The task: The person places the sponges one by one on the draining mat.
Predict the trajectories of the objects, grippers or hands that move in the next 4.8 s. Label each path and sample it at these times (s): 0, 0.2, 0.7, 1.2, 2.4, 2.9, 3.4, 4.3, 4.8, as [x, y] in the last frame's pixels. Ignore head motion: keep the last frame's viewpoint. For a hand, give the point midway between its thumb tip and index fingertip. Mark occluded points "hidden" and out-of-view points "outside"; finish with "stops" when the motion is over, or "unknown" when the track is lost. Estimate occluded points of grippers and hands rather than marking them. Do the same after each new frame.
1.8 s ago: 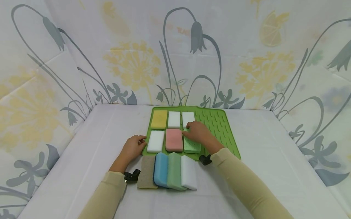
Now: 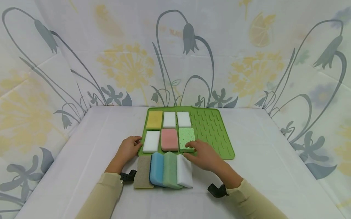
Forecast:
white rectangular sponge: [184, 171] [184, 171] [184, 171] [186, 169] [196, 139] [198, 128] [198, 123] [199, 119] [198, 119]
right hand: [186, 150] [185, 155] [180, 160] [182, 158] [191, 131] [194, 120] [194, 115] stops

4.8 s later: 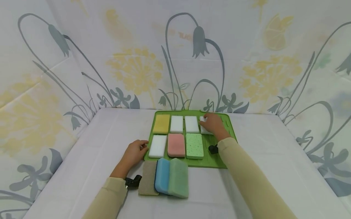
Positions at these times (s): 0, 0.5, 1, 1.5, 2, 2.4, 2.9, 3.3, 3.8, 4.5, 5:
plain sage-green sponge: [178, 178] [178, 178] [178, 178] [178, 178] [178, 178] [178, 178] [178, 178] [178, 177] [179, 177] [183, 174] [189, 169]
right hand: [203, 119] [204, 119] [203, 123] [201, 131] [194, 143] [186, 152] [178, 161] [175, 162] [174, 163] [178, 161] [185, 156]

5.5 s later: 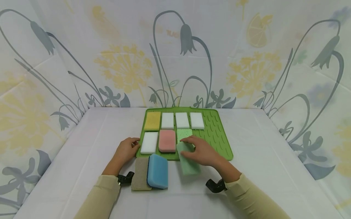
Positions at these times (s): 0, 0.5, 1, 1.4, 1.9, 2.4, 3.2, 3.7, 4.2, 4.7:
plain sage-green sponge: [188, 158] [196, 153] [202, 145] [204, 141] stops
right hand: [182, 146] [190, 140] [196, 134] [198, 131] [197, 130] [196, 131] [190, 135] [179, 143] [167, 151] [157, 157]

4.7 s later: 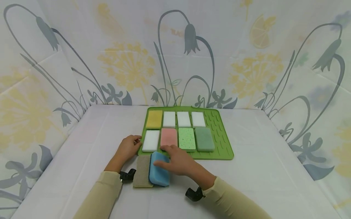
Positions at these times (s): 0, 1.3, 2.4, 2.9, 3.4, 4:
blue sponge: [160, 169] [164, 166] [184, 142] [196, 127] [203, 119] [209, 114]
right hand: [159, 154] [160, 156] [181, 133] [192, 120] [200, 112] [206, 108]

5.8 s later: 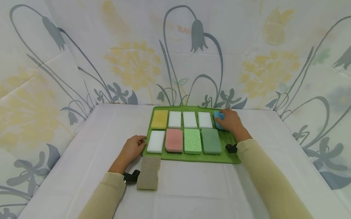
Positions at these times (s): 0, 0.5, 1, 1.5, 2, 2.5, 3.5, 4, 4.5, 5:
yellow sponge with grey-brown scouring top: [149, 173] [149, 173] [149, 173] [149, 173] [149, 173] [149, 173] [148, 173] [157, 177] [163, 177] [176, 166]
right hand: [219, 114] [211, 117] [197, 123] [181, 134] [162, 149] [151, 158] [144, 165] [149, 173] [158, 173] [171, 161]

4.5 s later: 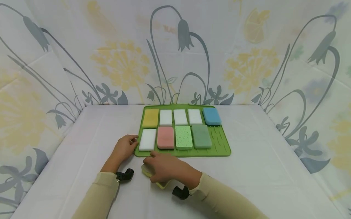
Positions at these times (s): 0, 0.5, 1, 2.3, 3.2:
yellow sponge with grey-brown scouring top: [156, 173] [168, 162] [180, 151] [209, 133] [219, 133]
right hand: [150, 170] [163, 157] [175, 146] [205, 125] [215, 124]

